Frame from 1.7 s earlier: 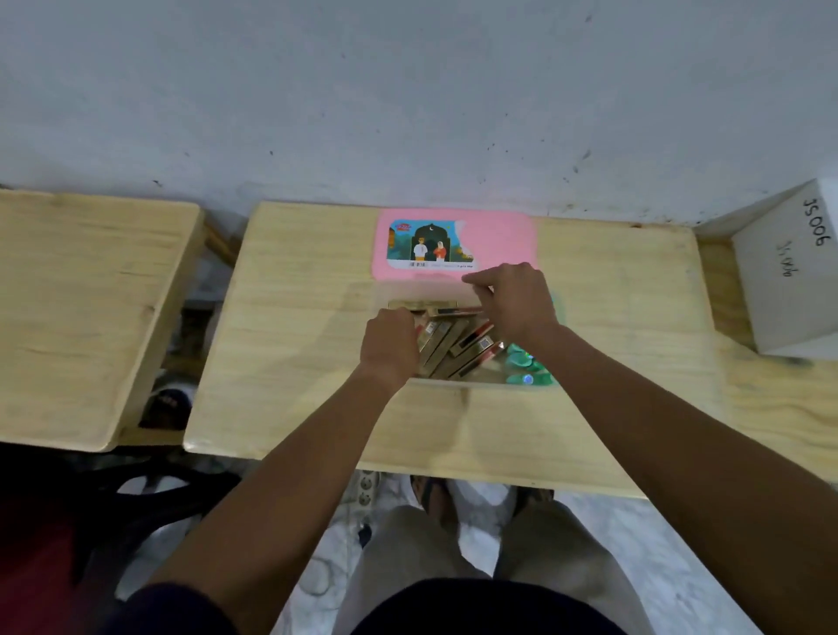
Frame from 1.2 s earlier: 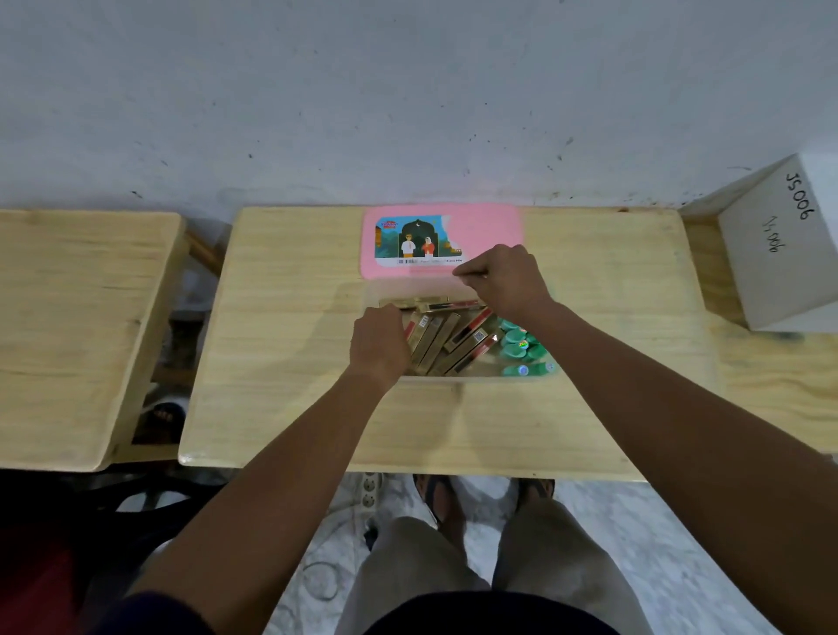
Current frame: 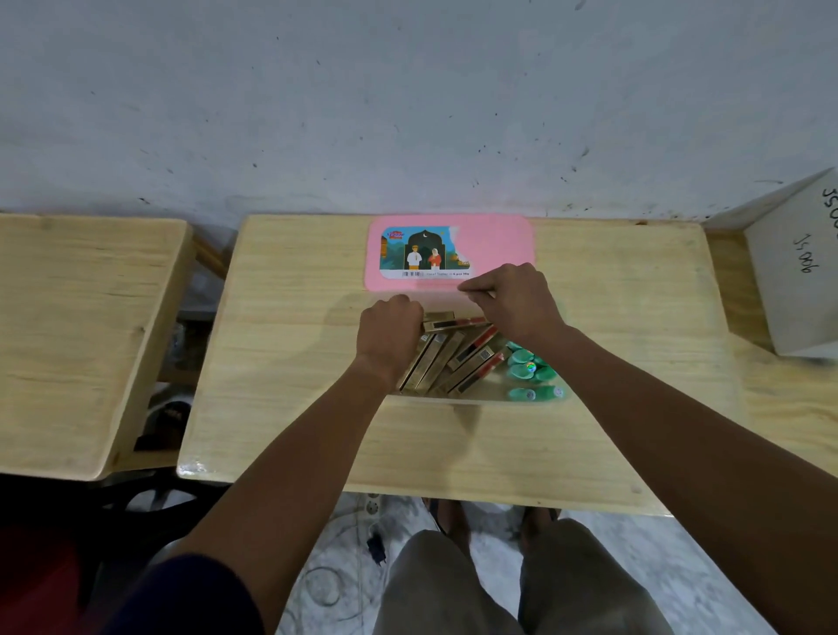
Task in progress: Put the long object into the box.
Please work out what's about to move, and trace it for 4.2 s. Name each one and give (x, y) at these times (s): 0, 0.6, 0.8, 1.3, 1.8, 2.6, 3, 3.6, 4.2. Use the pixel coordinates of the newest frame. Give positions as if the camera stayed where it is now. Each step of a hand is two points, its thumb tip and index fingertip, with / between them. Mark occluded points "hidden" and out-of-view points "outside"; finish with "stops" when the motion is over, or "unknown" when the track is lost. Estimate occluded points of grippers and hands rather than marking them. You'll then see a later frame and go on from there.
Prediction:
slim gold carton with red and black stripe: (435, 317) (435, 318) (436, 330) (449, 324) (410, 294) (409, 336) (408, 332) hidden hidden
slim gold carton with red and black stripe: (415, 359) (415, 359) (415, 359) (415, 359) (415, 359) (415, 359) (415, 359) (420, 339) hidden
left hand: (406, 322)/(409, 323) (408, 324)/(408, 323) (406, 330)/(408, 326) (404, 334)/(413, 325) (400, 317)/(400, 308) (403, 349)/(394, 345) (394, 342)/(393, 338) (392, 349)/(403, 348) (394, 347)/(401, 348)

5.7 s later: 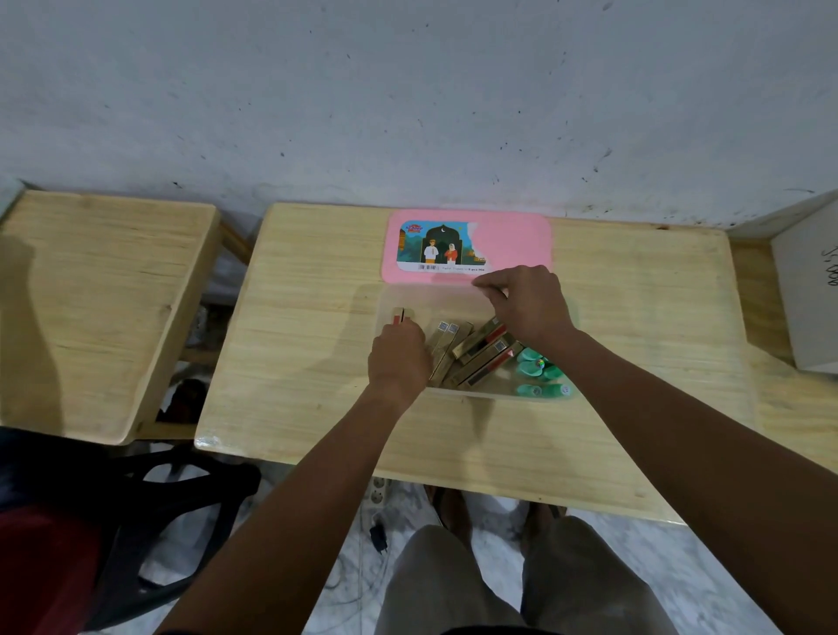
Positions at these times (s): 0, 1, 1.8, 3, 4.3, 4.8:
slim gold carton with red and black stripe: (440, 336) (438, 324) (420, 315) stops
slim gold carton with red and black stripe: (441, 363) (441, 363) (441, 363) (447, 346) (442, 323) (436, 322)
left hand: (421, 352)/(419, 341) (422, 340)/(433, 337) (413, 334)/(412, 338) (426, 345)/(438, 340) (436, 341)/(438, 341) (429, 331)/(432, 338)

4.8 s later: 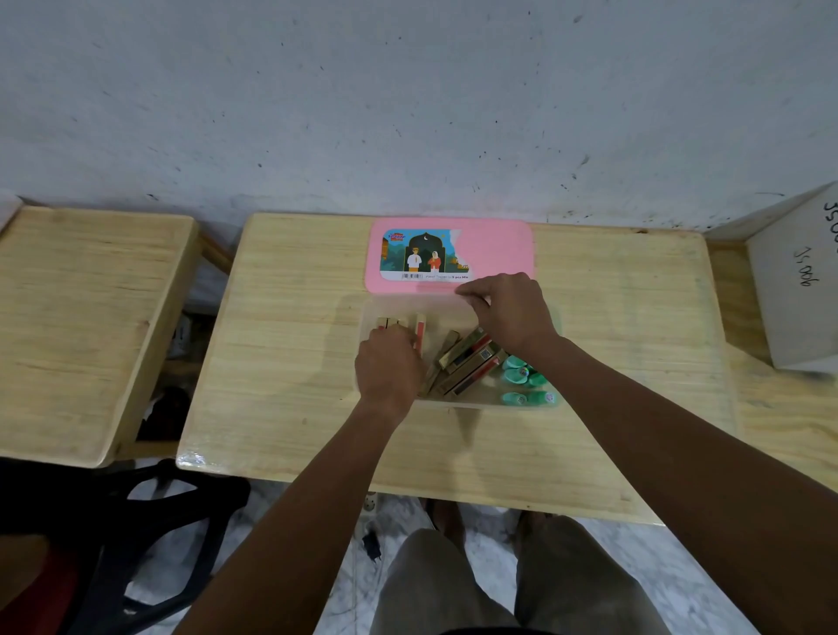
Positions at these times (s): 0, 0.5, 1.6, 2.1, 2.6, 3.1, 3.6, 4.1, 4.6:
slim gold carton with red and black stripe: (444, 351) (444, 351) (443, 344) (435, 340) (441, 343) (428, 342) (420, 344) hidden hidden
slim gold carton with red and black stripe: (460, 347) (460, 347) (460, 347) (460, 347) (460, 347) (460, 347) (460, 347) (473, 334) (471, 332)
left hand: (414, 342)/(416, 348) (405, 350)/(404, 356) (428, 365)/(431, 360) (425, 361)/(434, 350) (426, 363)/(433, 353) (419, 357)/(419, 357) (418, 365)/(406, 357) (449, 346)/(456, 354) (447, 344)/(445, 339)

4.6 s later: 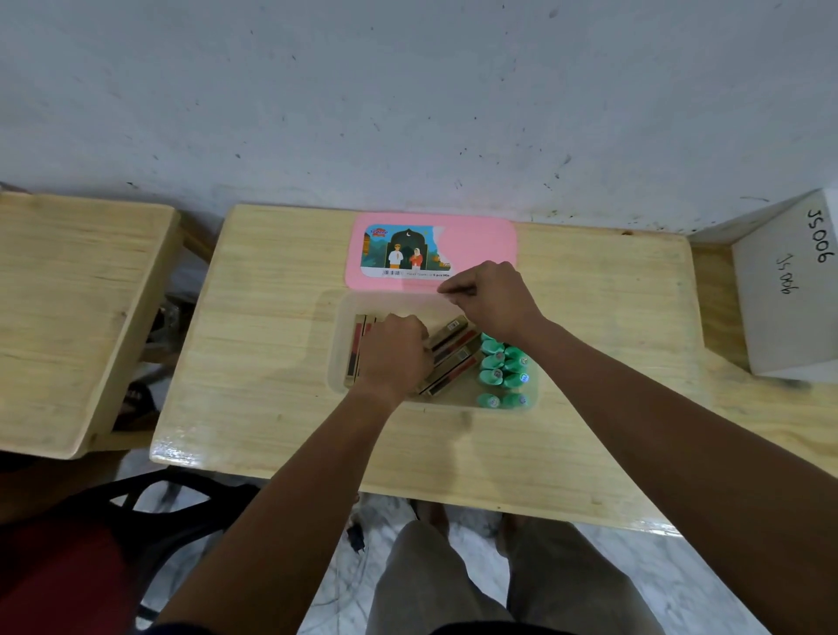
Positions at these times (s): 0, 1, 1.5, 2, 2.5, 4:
slim gold carton with red and black stripe: (448, 331) (449, 334) (447, 334) (444, 331) (438, 339) (396, 339)
left hand: (423, 343)/(423, 337) (429, 347)/(433, 349) (424, 341)/(426, 355) (420, 342)/(424, 350) (420, 346)/(423, 354) (399, 353)/(395, 346)

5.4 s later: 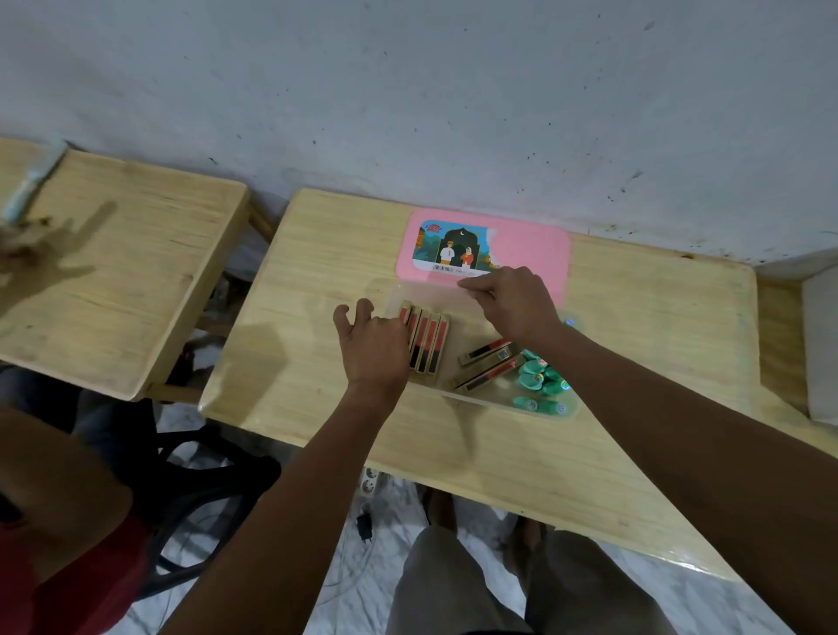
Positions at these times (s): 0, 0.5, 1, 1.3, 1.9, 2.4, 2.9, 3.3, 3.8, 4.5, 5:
slim gold carton with red and black stripe: (403, 317) (419, 325) stops
slim gold carton with red and black stripe: (484, 351) (484, 351) (496, 343) (493, 339) (421, 323) (418, 322) (420, 321) (429, 321) stops
slim gold carton with red and black stripe: (481, 367) (481, 367) (481, 367) (481, 367) (481, 367) (481, 367) (481, 367) (481, 367) (488, 354) (495, 351) (485, 336)
left hand: (383, 344)/(394, 351) (426, 342)/(430, 343) (473, 353)/(467, 352) (472, 356)/(464, 357) (396, 355)/(399, 362) (390, 355)/(393, 363) (392, 351)/(394, 360) (463, 366)/(468, 355) (470, 368)/(468, 356) (486, 346)/(478, 348) (466, 343)/(469, 343)
right hand: (473, 286)/(462, 280) (483, 296)/(476, 290) (528, 301)/(516, 295) (527, 300)/(516, 294) (524, 298)/(514, 291) (502, 292)/(493, 288) (502, 291)/(493, 287) (500, 292)/(492, 289) (500, 292)/(493, 289) (501, 293)/(492, 290) (529, 306)/(521, 295)

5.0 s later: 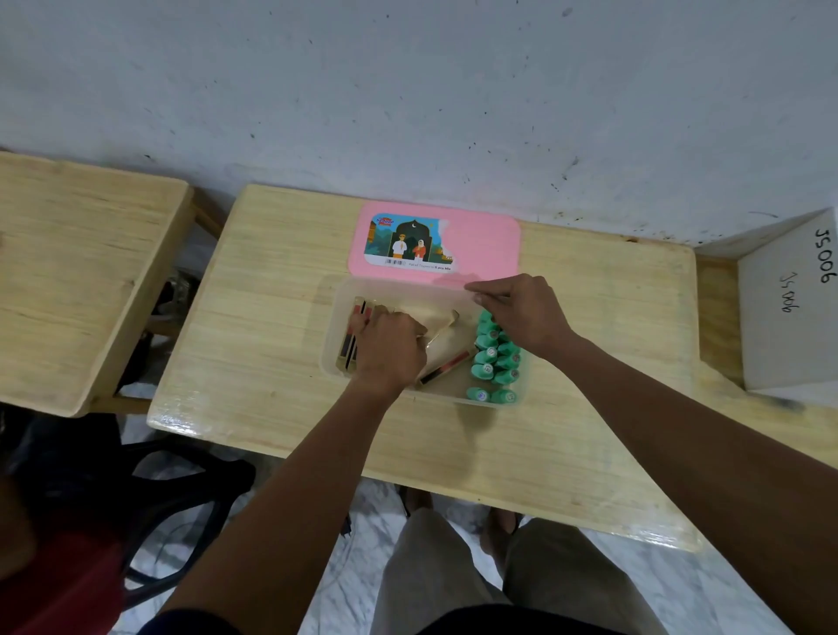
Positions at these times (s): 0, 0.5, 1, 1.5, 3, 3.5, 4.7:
slim gold carton with red and black stripe: (440, 329) (442, 327) (442, 326) (440, 329) (376, 316) (369, 327) (369, 327)
slim gold carton with red and black stripe: (443, 368) (443, 368) (443, 368) (443, 368) (443, 368) (452, 360) (383, 326)
left hand: (418, 337)/(422, 337) (412, 342)/(424, 333) (413, 333)/(426, 329) (418, 345)/(418, 352) (388, 341)/(387, 344) (442, 378)/(433, 359) (377, 355)/(369, 355)
right hand: (477, 297)/(469, 286) (482, 294)/(475, 289) (481, 292)/(476, 289) (482, 293)/(475, 290) (448, 286)/(438, 283) stops

